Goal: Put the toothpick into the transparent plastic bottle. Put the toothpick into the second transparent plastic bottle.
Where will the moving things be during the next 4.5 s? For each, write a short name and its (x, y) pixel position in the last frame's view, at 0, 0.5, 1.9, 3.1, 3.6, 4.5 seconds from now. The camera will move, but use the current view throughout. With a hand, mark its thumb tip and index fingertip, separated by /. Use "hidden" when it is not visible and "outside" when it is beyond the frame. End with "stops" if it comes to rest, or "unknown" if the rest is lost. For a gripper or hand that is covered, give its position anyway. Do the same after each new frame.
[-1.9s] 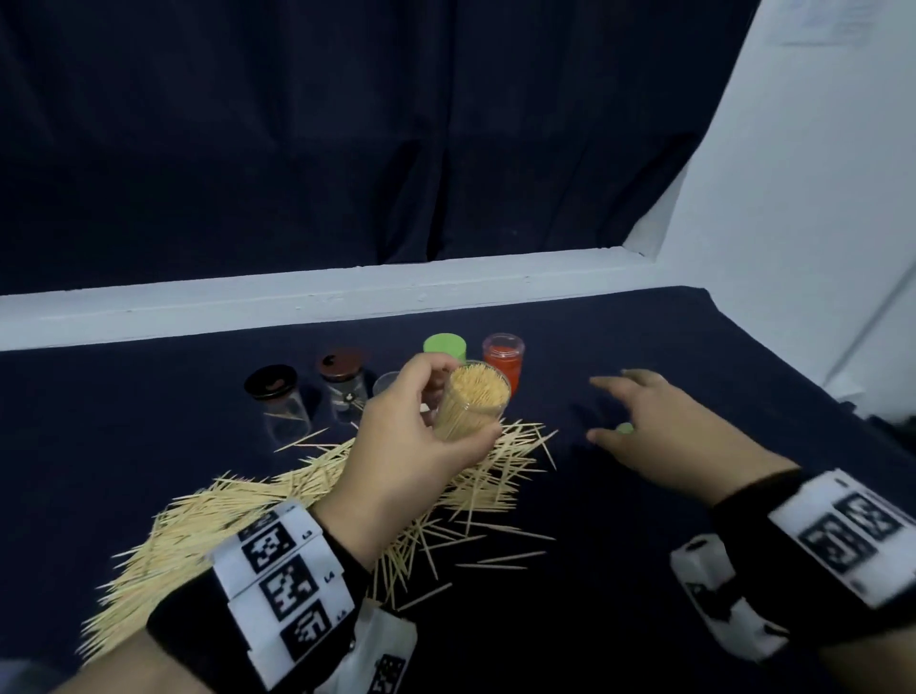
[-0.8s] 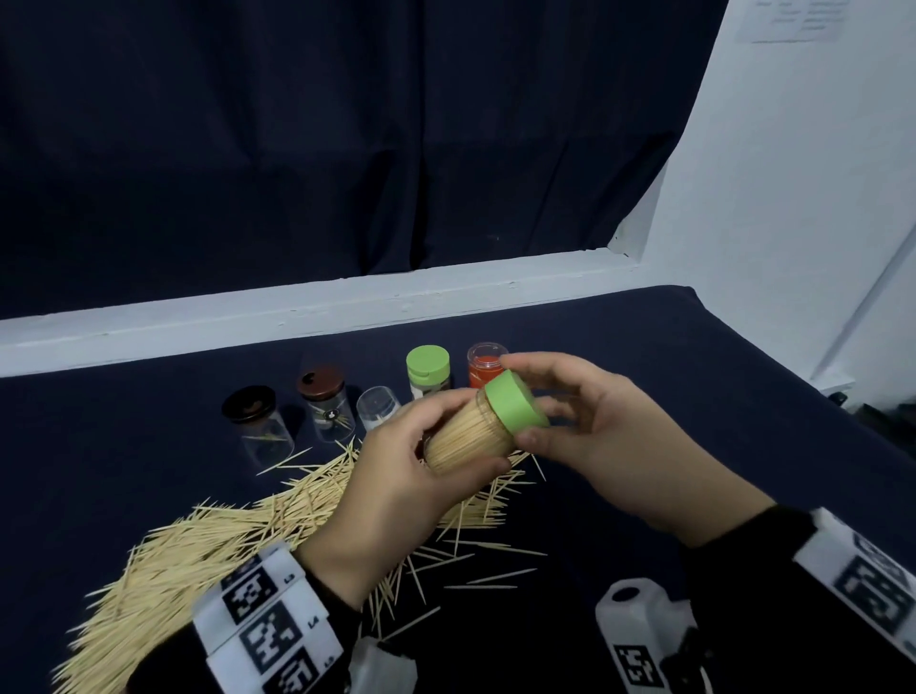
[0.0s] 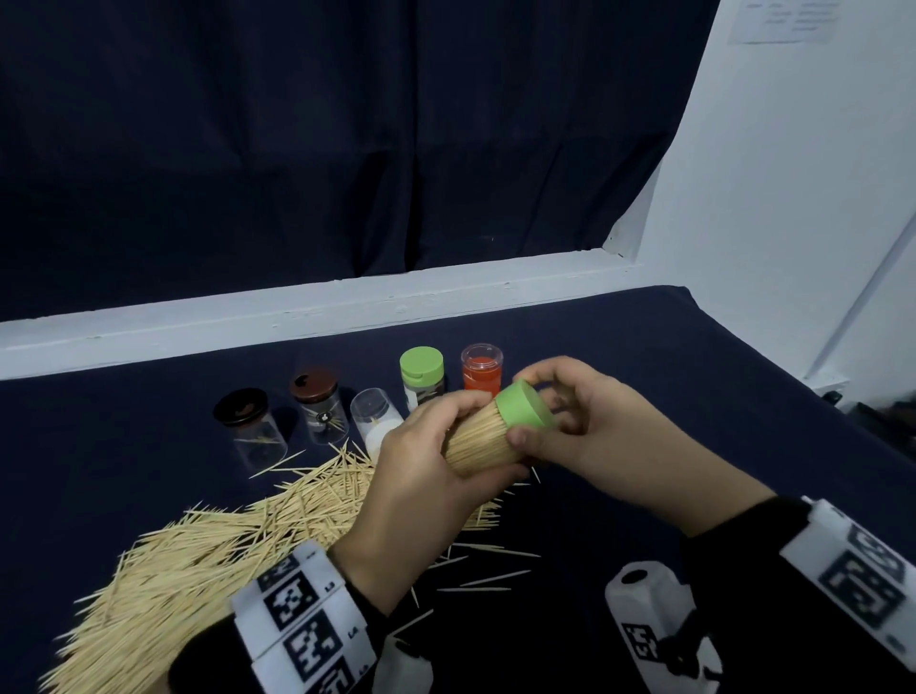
clear bottle full of toothpicks: (484, 441) (525, 441) (597, 437) stops
green bottle lid: (525, 408) (568, 415) (617, 406) stops
clear plastic bottle: (256, 439) (256, 439) (253, 435) (271, 438) (372, 454) (268, 456)
black bottle lid: (240, 406) (240, 406) (241, 404) (309, 425) (394, 426) hidden
left hand: (530, 471)/(502, 396) (573, 482)/(544, 416) (279, 417)/(235, 368) (323, 464)/(302, 407) (411, 492)/(393, 461) (310, 483)/(278, 447)
right hand: (503, 435)/(506, 386) (540, 448)/(538, 420) (393, 568)/(418, 467) (309, 405)/(328, 386) (391, 466)/(384, 416) (477, 546)/(474, 412)

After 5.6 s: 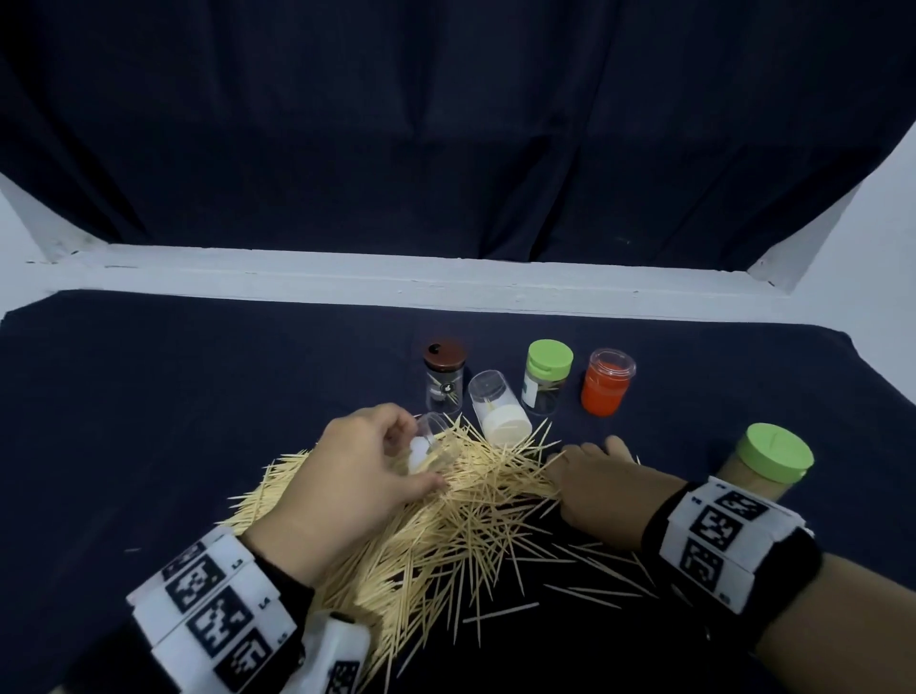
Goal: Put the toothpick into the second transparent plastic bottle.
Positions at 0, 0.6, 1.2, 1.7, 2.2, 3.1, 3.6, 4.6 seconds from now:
clear plastic bottle: (425, 444) (409, 443) (413, 438) (401, 425) (398, 423) (395, 423) (371, 410) (222, 451)
small bunch of toothpicks: (544, 472) (484, 426) (431, 422) (424, 416) (414, 419) (406, 431) (376, 421) (228, 467)
left hand: (452, 478)/(421, 441) (432, 478)/(409, 433) (452, 470)/(417, 442) (444, 456)/(406, 424) (443, 453)/(407, 417) (438, 459)/(415, 405) (409, 448)/(378, 391) (261, 479)/(216, 446)
right hand: (566, 485)/(553, 469) (506, 435)/(491, 417) (463, 405)/(450, 400) (427, 418)/(409, 380) (434, 387)/(406, 371) (426, 411)/(409, 414) (396, 391)/(387, 389) (343, 514)/(326, 496)

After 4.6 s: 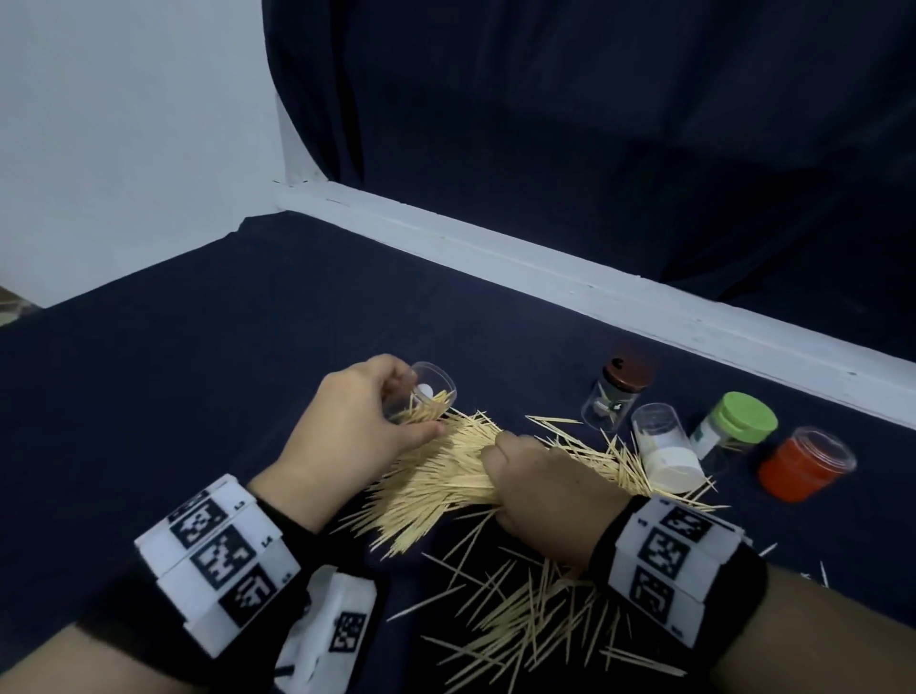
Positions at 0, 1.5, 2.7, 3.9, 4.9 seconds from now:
clear plastic bottle: (424, 393) (624, 457) (599, 440) (602, 447) (609, 436)
thick bundle of toothpicks: (475, 444) (717, 398) (637, 425) (621, 439) (633, 425)
left hand: (450, 431)/(419, 387) (671, 509)/(632, 456) (638, 474)/(617, 434) (637, 487)/(624, 422) (646, 475)/(621, 411)
right hand: (497, 490)/(482, 466) (674, 383)/(662, 398) (642, 408)/(626, 399) (639, 435)/(625, 394) (635, 466)/(655, 424)

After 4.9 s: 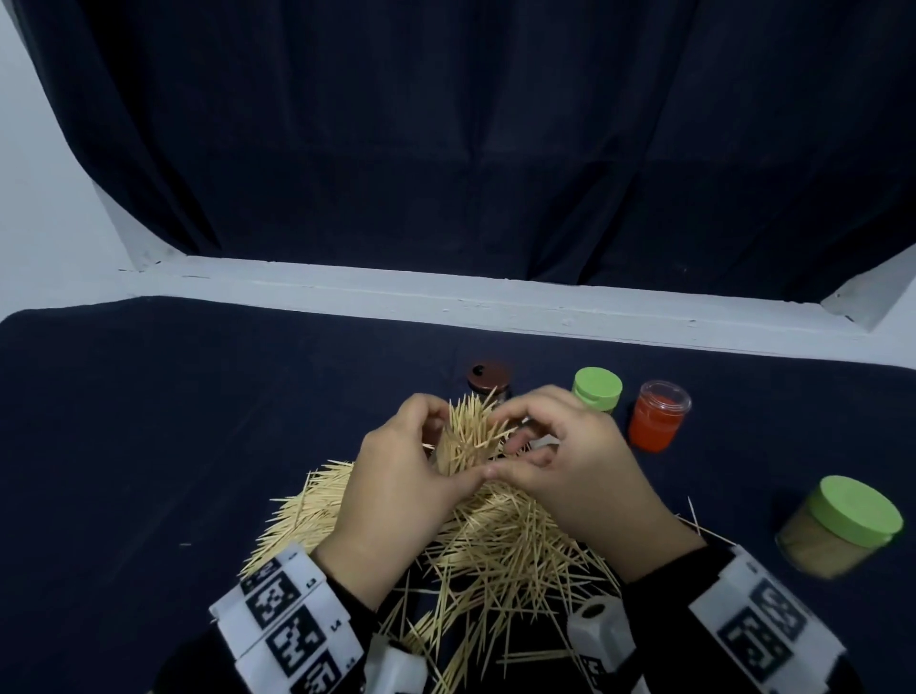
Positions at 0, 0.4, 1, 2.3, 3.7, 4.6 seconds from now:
clear plastic bottle: (457, 448) (452, 441) (443, 434) (453, 420) stops
left hand: (498, 474)/(461, 421) (489, 478)/(465, 423) (484, 460)/(468, 412) (481, 452)/(468, 391) (485, 453)/(476, 389) (473, 458)/(472, 388)
right hand: (480, 470)/(481, 427) (491, 425)/(495, 418) (470, 430)/(461, 414) (480, 426)/(473, 431) (480, 421)/(472, 418) (474, 436)/(462, 432)

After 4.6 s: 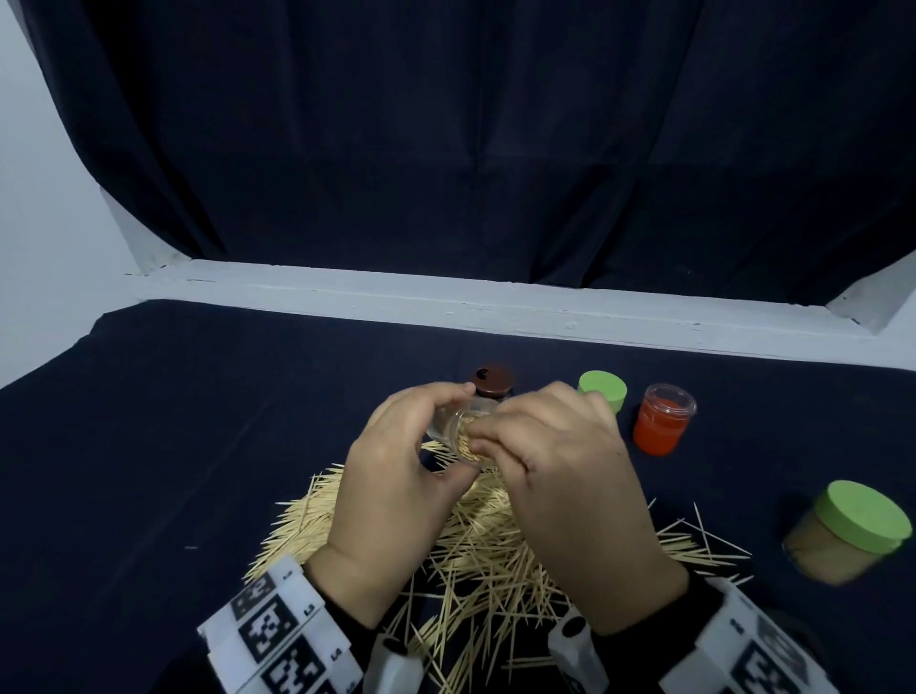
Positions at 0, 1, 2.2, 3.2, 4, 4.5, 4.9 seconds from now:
clear plastic bottle: (458, 429) (278, 457) (299, 451) (469, 456) (449, 452) (447, 447) (452, 439)
thick bundle of toothpicks: (468, 435) (290, 462) (306, 458) hidden hidden hidden hidden
bunch of toothpicks: hidden (368, 486) (395, 452) (475, 463) (465, 441) (465, 439) (468, 433)
left hand: (477, 462)/(476, 393) (305, 490)/(280, 430) (321, 469)/(299, 435) (483, 486)/(485, 427) (481, 487)/(465, 421) (488, 483)/(467, 419) (483, 476)/(462, 410)
right hand: (479, 440)/(467, 436) (385, 507)/(370, 461) (436, 463)/(441, 465) (514, 443)/(512, 454) (484, 426)/(471, 399) (473, 425)/(455, 410) (492, 445)/(500, 429)

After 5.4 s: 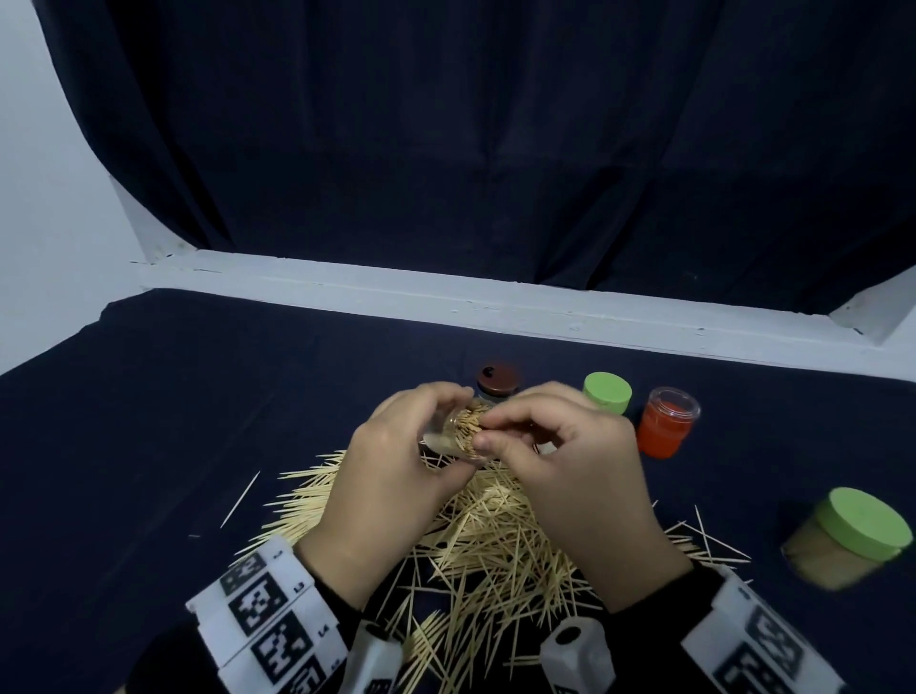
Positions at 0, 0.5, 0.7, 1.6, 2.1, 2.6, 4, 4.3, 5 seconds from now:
clear plastic bottle: (454, 431) (450, 429) (450, 431) (456, 420) (457, 419) (464, 417) (501, 470) (504, 471) (506, 479)
bunch of toothpicks: (468, 426) (460, 424) (463, 425) (469, 425) (468, 425) (473, 422) (513, 471) (516, 472) (520, 479)
left hand: (483, 463)/(476, 400) (484, 461)/(476, 399) (483, 468)/(481, 398) (478, 452)/(477, 380) (484, 450)/(478, 381) (498, 450)/(482, 384) (515, 520)/(521, 452) (518, 522)/(524, 449) (521, 528)/(530, 459)
right hand: (475, 439)/(479, 425) (454, 441)/(467, 433) (471, 431)/(473, 426) (471, 408)/(474, 416) (469, 410)/(463, 412) (479, 427)/(479, 425) (708, 566)/(638, 516) (671, 569)/(644, 525) (620, 629)/(631, 567)

